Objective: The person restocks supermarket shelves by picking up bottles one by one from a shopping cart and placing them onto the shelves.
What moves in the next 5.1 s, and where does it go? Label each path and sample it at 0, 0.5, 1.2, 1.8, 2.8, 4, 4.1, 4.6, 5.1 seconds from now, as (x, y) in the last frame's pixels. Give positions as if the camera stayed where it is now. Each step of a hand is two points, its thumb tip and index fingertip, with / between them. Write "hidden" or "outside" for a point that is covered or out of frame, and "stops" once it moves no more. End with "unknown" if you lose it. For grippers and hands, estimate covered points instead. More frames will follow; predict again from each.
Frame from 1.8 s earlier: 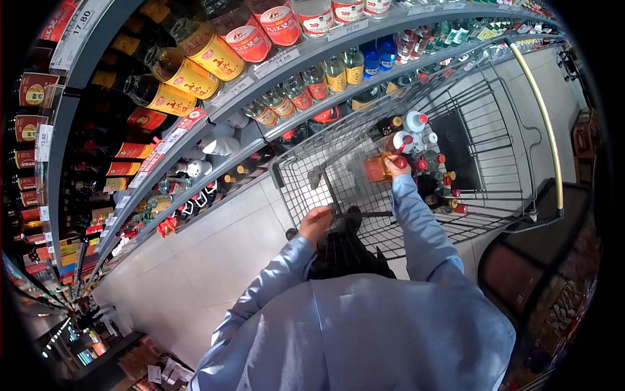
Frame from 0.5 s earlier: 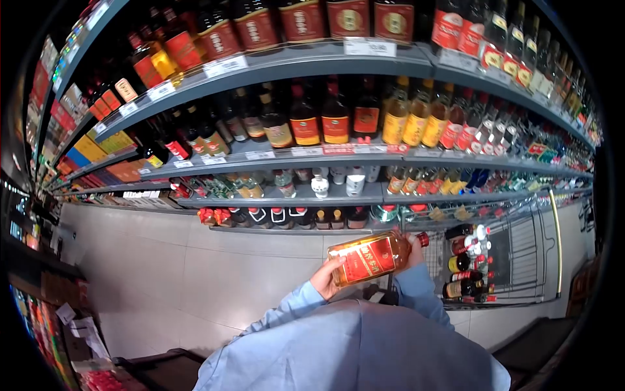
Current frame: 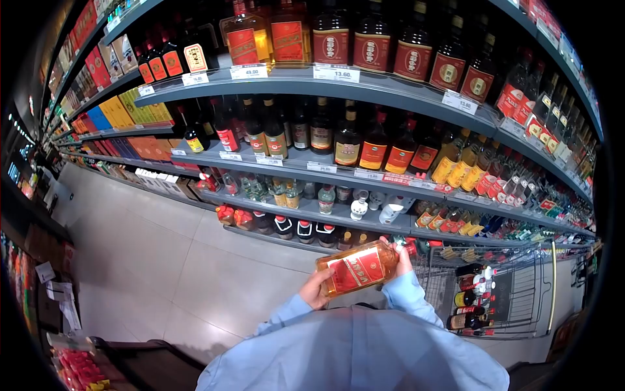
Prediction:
amber liquor bottle with red label: (358, 268) (346, 221) (313, 26) (289, 27) (285, 36) stops
left hand: (331, 269)/(340, 262) (320, 222)/(328, 216) (287, 53)/(271, 32) (276, 54)/(263, 34) (274, 63)/(270, 44) (277, 81)/(271, 55) (274, 80)/(266, 54) (255, 74)/(247, 52) (242, 63)/(228, 43)
right hand: (397, 244)/(384, 241) (382, 199)/(376, 201) outside outside (266, 3)/outside (277, 67)/(287, 43) (278, 69)/(286, 44) (282, 73)/(289, 51) (283, 74)/(287, 52)

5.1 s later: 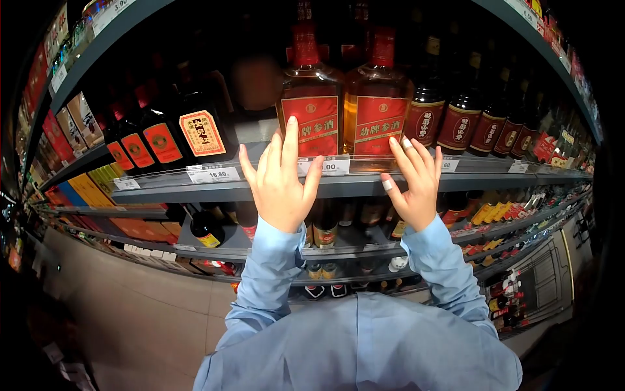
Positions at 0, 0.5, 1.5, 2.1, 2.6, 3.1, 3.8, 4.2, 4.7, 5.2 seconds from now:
amber liquor bottle with red label: (378, 108) (378, 122) stops
brown bottle with gold cap and beige label: hidden hidden (506, 320) (506, 320) (510, 315) (498, 321) (519, 305) (522, 299) (514, 302) (471, 320)
left hand: (318, 159)/(292, 121) (326, 197)/(313, 161) (475, 336)/(481, 328) (503, 315)/(507, 311) (517, 309)/(518, 306) (506, 318)/(506, 312) (525, 314)/(524, 299) (538, 308)/(532, 300) (529, 319)/(519, 304) (484, 350)/(473, 330)
right hand: (385, 176)/(393, 143) (395, 193)/(408, 162) (484, 334)/(483, 336) (507, 320)/(507, 315) (522, 307)/(528, 298) (510, 317)/(513, 314) (547, 285)/(546, 284) (544, 271)/(541, 272) (538, 275)/(535, 275) (502, 294)/(500, 292)

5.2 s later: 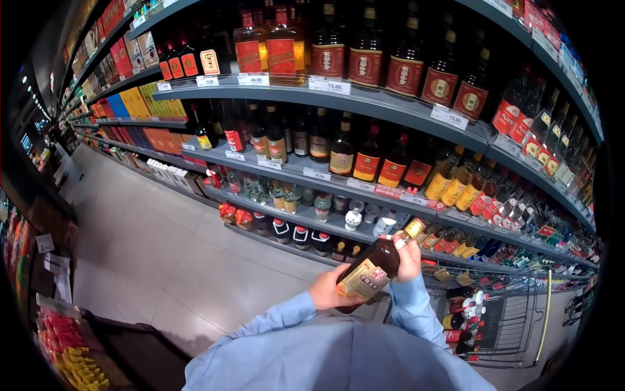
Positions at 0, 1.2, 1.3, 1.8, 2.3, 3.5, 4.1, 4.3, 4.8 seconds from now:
brown bottle with gold cap and beige label: (371, 272) (323, 177) (324, 169) (312, 147) (315, 149) (320, 153) (320, 151) (321, 151) (320, 146)
left hand: (360, 300)/(356, 267) (320, 200)/(309, 175) (318, 190)/(309, 167) (312, 160)/(309, 140) (316, 166)/(310, 149) (313, 166)/(312, 152) (313, 166)/(310, 153) (314, 165)/(310, 151) (308, 165)/(306, 154)
right hand: (398, 237)/(396, 235) (334, 145)/(332, 143) (332, 140)/(331, 137) (305, 137)/(311, 130) (309, 135)/(316, 131) (336, 165)/(340, 155) (325, 179)/(331, 167) (323, 189)/(330, 178) (342, 219)/(348, 210)

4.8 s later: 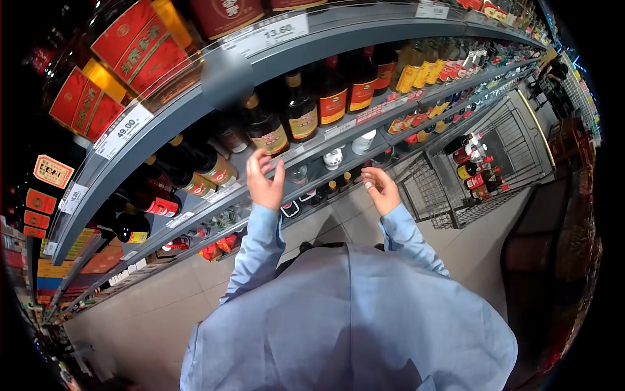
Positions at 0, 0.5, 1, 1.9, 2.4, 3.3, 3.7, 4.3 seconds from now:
dark square bottle with cream and red label: (453, 147) (453, 147) (453, 147) (455, 144) (454, 146) (486, 169) (463, 199) (383, 271)
left hand: (281, 162)/(265, 150) (444, 203)/(445, 199) (474, 178)/(473, 178) (472, 165)/(469, 162) (467, 166)/(459, 159) (510, 169)/(497, 159) (490, 217)/(475, 202) (415, 317)/(387, 304)
right hand: (366, 184)/(364, 171) (448, 204)/(445, 188) (480, 186)/(479, 177) (466, 137)/(467, 132) (464, 139)/(466, 137) (508, 133)/(504, 132) (490, 172)/(488, 170) (402, 296)/(394, 293)

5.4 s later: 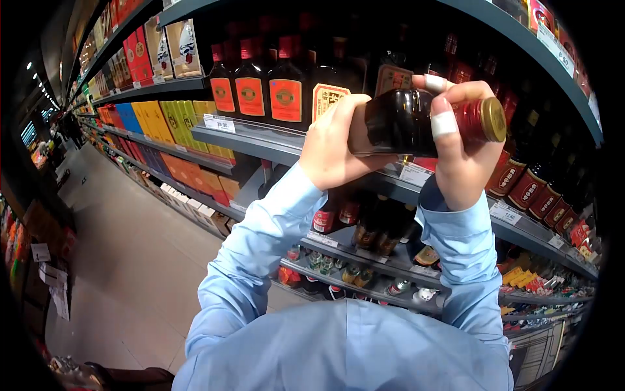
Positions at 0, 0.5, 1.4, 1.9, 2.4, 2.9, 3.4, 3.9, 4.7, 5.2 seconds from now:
dark square bottle with cream and red label: (405, 124) (388, 111) (384, 113) (390, 113) (382, 107) (387, 110) (385, 109) (382, 120) stops
left hand: (392, 156)/(371, 101) (355, 136)/(342, 88) (359, 142)/(361, 119) (371, 152)/(371, 124) (348, 151)/(345, 117) (347, 153)/(350, 123) (345, 159)/(346, 127) (332, 267)/(335, 264) (439, 372)/(448, 366) (472, 367)/(477, 364)
right hand: (431, 101)/(443, 97) (374, 72)/(385, 68) (375, 62)/(394, 48) (388, 64)/(395, 58) (342, 151)/(361, 124) (348, 148)/(367, 126) (348, 152)/(363, 128) (365, 269)/(369, 267) (450, 384)/(447, 388) (477, 387)/(472, 390)

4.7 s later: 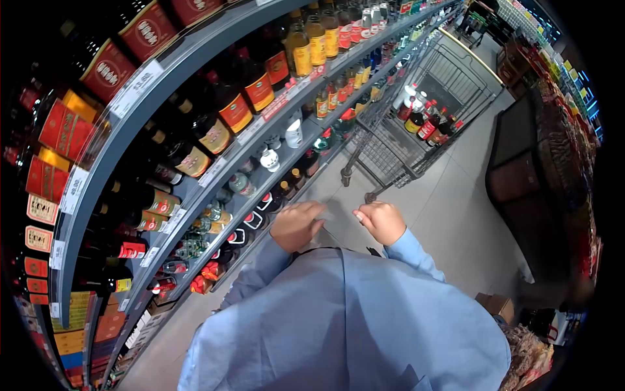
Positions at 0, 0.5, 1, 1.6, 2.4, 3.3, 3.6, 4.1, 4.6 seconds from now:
wire shopping cart: (422, 117) (422, 117) (422, 117) (422, 117) (417, 119) (413, 131) (404, 140) (389, 163) (376, 180)
left hand: (323, 222)/(325, 207) (373, 161)/(374, 152) (420, 100)/(420, 95) (419, 116)/(415, 113) (390, 159)/(383, 159) (379, 191)/(372, 189) (363, 213)/(357, 210) (382, 261)/(370, 256) (383, 265)/(371, 264)
right hand: (355, 214)/(363, 217) (406, 168)/(409, 173) (417, 115)/(417, 112) (416, 94)/(415, 90) (433, 131)/(428, 128) (441, 162)/(444, 164) (431, 180)/(434, 180) (420, 192)/(415, 189) (439, 203)/(439, 199)

